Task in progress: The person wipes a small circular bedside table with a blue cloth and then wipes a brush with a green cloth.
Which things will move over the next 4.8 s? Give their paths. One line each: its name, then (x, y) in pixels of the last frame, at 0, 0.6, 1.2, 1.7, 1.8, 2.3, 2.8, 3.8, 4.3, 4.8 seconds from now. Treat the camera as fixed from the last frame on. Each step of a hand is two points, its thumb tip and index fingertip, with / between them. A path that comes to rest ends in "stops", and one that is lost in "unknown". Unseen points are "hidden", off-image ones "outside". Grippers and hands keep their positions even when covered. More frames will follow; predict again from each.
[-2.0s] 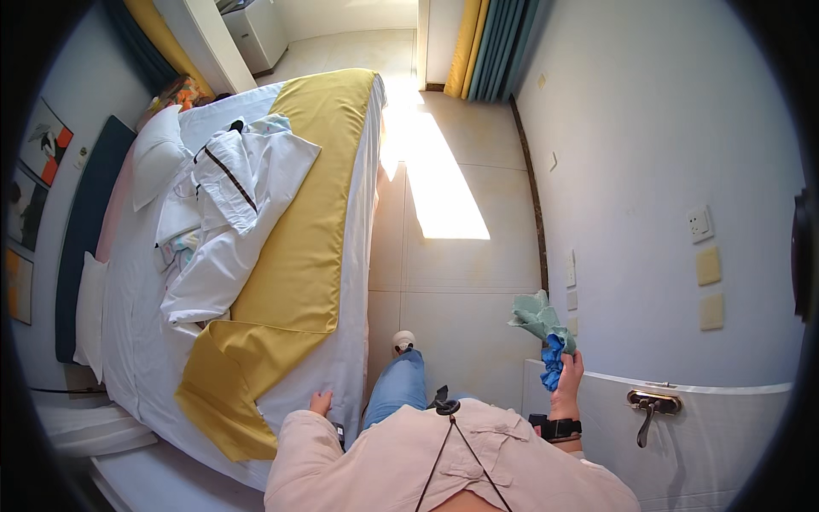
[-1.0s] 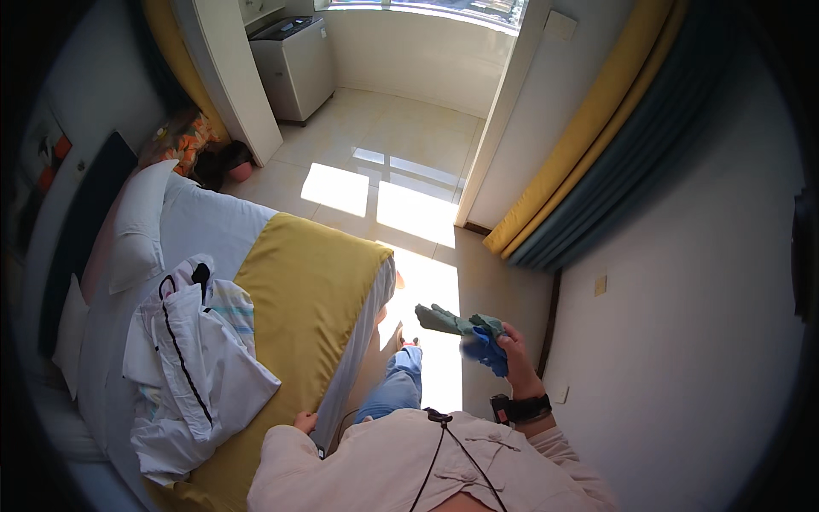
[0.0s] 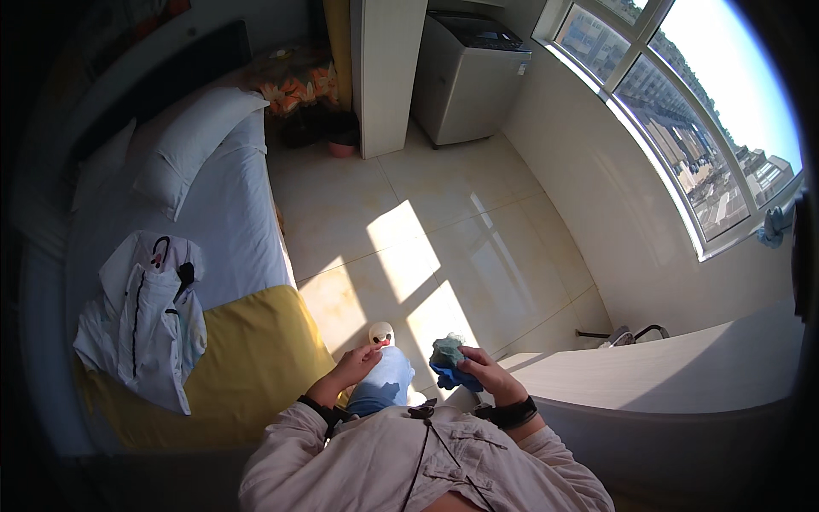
green cloth: (447, 352) (345, 191) (309, 115) (280, 83) (283, 77) (266, 70) stops
blue cloth: (454, 376) (375, 166) (342, 85) (316, 62) (309, 60) (302, 77) (284, 66) stops
pink bed sheet: (179, 122) (179, 122) (179, 122) (179, 122) (179, 122) (179, 122) (179, 122) (196, 127) stops
left hand: (380, 353)/(381, 345) (347, 185)/(354, 185) (307, 118)/(292, 112) (279, 79)/(275, 83) (284, 74)/(279, 75) (233, 130)/(246, 136) (197, 126)/(185, 135) (196, 138)/(183, 144) (221, 108)/(207, 114) (223, 96)/(213, 97)
right hand: (459, 362)/(446, 356) (384, 164)/(380, 177) (349, 88)/(350, 94) (319, 65)/(321, 69) (316, 62)/(318, 65) (308, 74)/(313, 75) (242, 62)/(241, 66) (244, 66)/(246, 69) (245, 65)/(247, 67) (245, 77)/(250, 76)

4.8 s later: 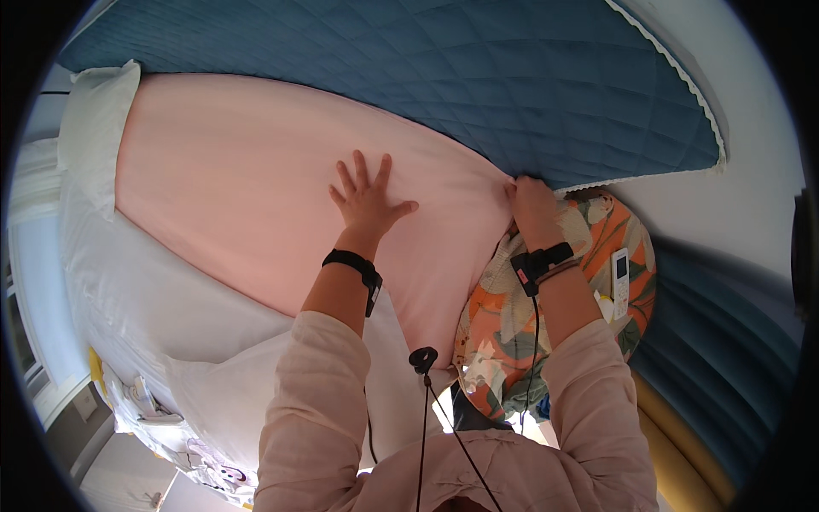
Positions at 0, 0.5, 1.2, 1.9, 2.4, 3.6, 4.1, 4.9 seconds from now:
white pillow: (256, 397) (256, 397) (256, 397) (256, 397) (256, 397) (256, 397) (256, 397) (222, 368)
pink bed sheet: (314, 198) (332, 194) (347, 199) (342, 191) (324, 187) (451, 276) stops
left hand: (410, 204)/(381, 152) (441, 168)/(417, 176) (439, 167)/(446, 173) (460, 140)/(472, 148) (440, 154)/(432, 137) (393, 212)/(360, 185) (310, 446)/(289, 447) (158, 356)/(167, 345)
right hand: (506, 181)/(516, 191) (502, 207)/(525, 203) (489, 211)/(497, 206) (503, 195)/(509, 195) (474, 209)/(492, 177) (474, 224)/(480, 174) (455, 242)/(447, 196) (405, 301)/(390, 269)

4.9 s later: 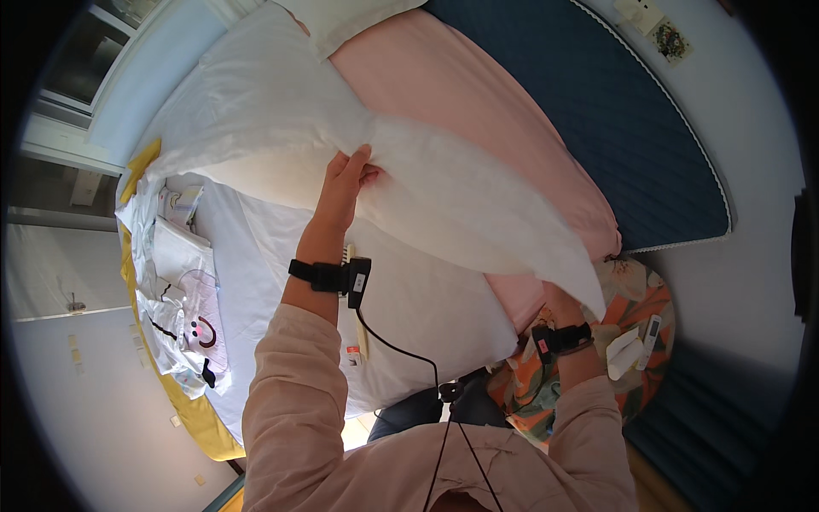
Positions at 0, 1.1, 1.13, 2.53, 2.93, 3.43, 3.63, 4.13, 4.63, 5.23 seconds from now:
green cloth: (565, 391) (565, 391) (565, 391) (565, 391) (565, 391) (565, 391) (565, 391) (565, 391) (588, 368) (560, 347)
white pillow: (409, 192) (442, 119) (442, 119) (529, 161) stops
white toilet paper roll: (623, 353) (623, 353) (623, 353) (623, 353) (623, 353) (623, 353) (626, 351) (587, 300) (512, 275) (512, 275)
left hand: (382, 135)/(384, 141) (370, 177)/(394, 184) (366, 175)/(395, 175) (439, 247)/(424, 227) (497, 338)/(502, 320) (611, 360)/(607, 327) (614, 368)/(625, 329) (575, 316)/(574, 279) (507, 315)/(522, 295) (516, 309)/(534, 292)
right hand: (548, 249)/(541, 231) (489, 185)/(490, 171) (478, 195)/(482, 176) (538, 320)/(542, 310) (604, 405)/(614, 403) (573, 420)/(584, 412) (593, 412)/(607, 408) (569, 408)/(588, 398) (561, 381)/(570, 370) (532, 371)/(543, 357)

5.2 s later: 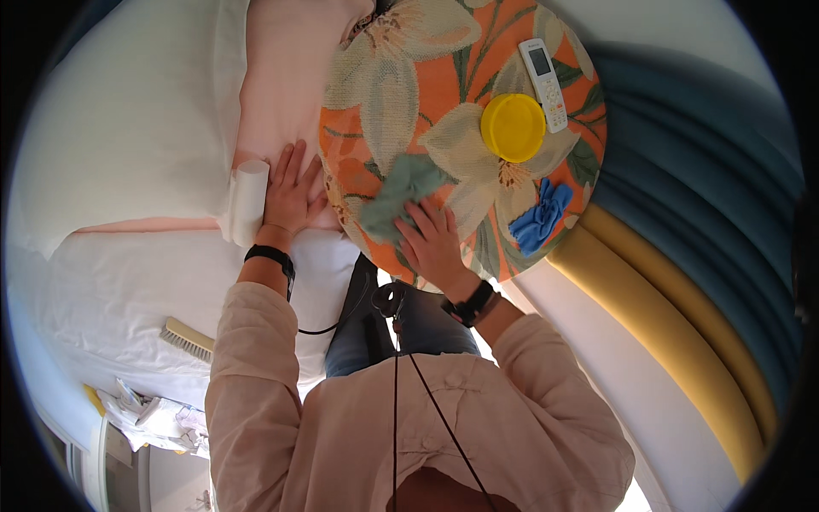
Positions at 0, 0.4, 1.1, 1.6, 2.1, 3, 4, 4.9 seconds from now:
green cloth: (402, 196) (441, 181) (472, 228) (573, 159) (544, 197) (548, 188) (555, 197) (542, 178)
blue cloth: (540, 215) (540, 215) (496, 192) (603, 141) (578, 202) (583, 194) (577, 196) (582, 143)
round yellow ashtray: (513, 127) (513, 127) (513, 127) (513, 127) (513, 127) (507, 127) (484, 165) (506, 222)
left hand: (323, 189)/(319, 154) (309, 170)/(304, 141) (418, 182)/(396, 151) (417, 182)/(391, 150) (413, 178)/(391, 144) (498, 149)/(497, 91) (446, 140)/(476, 126) (479, 194)/(505, 178)
right hand: (404, 238)/(400, 215) (402, 217)/(416, 188) (467, 235)/(469, 216) (563, 169)/(574, 152) (516, 212)/(523, 195) (528, 195)/(540, 178) (549, 208)/(551, 193) (538, 187)/(538, 169)

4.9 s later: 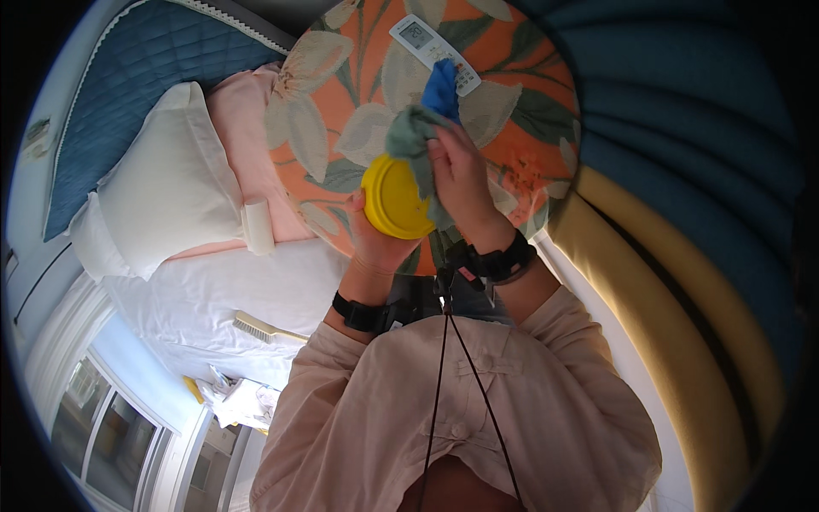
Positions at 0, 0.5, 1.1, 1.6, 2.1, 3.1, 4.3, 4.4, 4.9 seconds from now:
green cloth: (417, 143) (493, 161) (488, 162) (511, 150) (400, 38) (515, 122) (498, 171) (516, 138) (509, 210)
blue cloth: (442, 90) (505, 132) (500, 140) (493, 122) (441, 6) (562, 105) (554, 147) (570, 121) (554, 180)
round yellow ashtray: (398, 197) (332, 125) (325, 127) stops
white remote control: (431, 52) (431, 52) (429, 53) (439, 174) (436, 239) (436, 239) (436, 239) (436, 239) (439, 188)
left hand: (351, 182)/(398, 156) (358, 140)/(314, 102) (487, 78)/(417, 49) (423, 207)/(419, 168) (429, 159)/(418, 125) (426, 158)/(414, 125) (429, 153)/(415, 116) (426, 151)/(412, 117) (439, 193)/(431, 158)
right hand: (427, 153)/(424, 135) (483, 178)/(487, 159) (477, 183)/(482, 163) (514, 162)/(514, 148) (404, 55)/(397, 36) (499, 149)/(503, 129) (500, 178)/(507, 157) (509, 156)/(522, 133) (507, 238)/(510, 217)

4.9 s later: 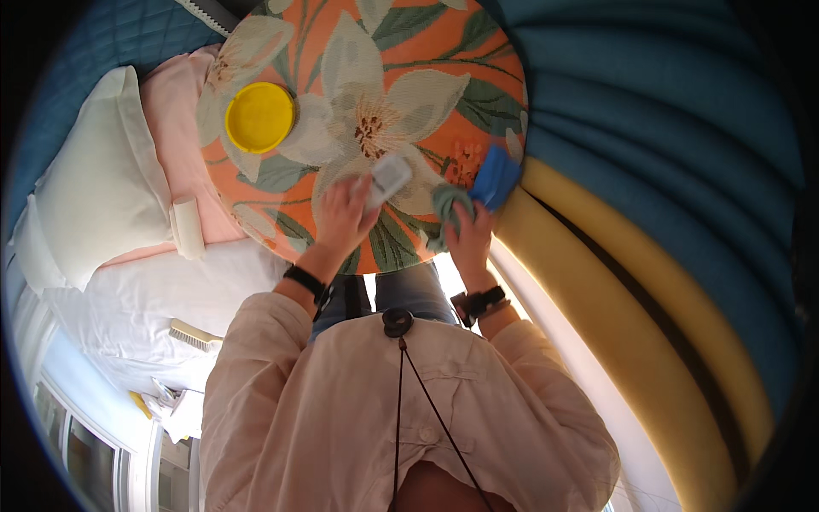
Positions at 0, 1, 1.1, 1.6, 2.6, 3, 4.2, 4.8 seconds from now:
green cloth: (450, 207) (328, 244) (328, 244) (299, 217) (210, 88) (258, 227) (332, 206) (332, 206)
blue cloth: (495, 177) (367, 208) (367, 208) (357, 199) (229, 70) (242, 182) (408, 122) (408, 122)
round yellow ashtray: (260, 116) (387, 58) (394, 60) (389, 63) (389, 63) (389, 63) (391, 58) (267, 84)
white remote control: (379, 186) (421, 112) stops
left hand: (376, 190)/(371, 153) (405, 90)/(389, 29) (407, 91)/(392, 30) (321, 220)/(327, 202) (228, 99)/(221, 78) (291, 233)/(286, 213) (386, 87)/(379, 19) (368, 219)/(361, 178)
right hand: (445, 235)/(449, 214) (442, 162)/(462, 138) (442, 163)/(462, 139) (444, 164)/(464, 139) (451, 160)/(468, 135) (453, 158)/(469, 133) (445, 159)/(462, 135) (443, 157)/(461, 132)

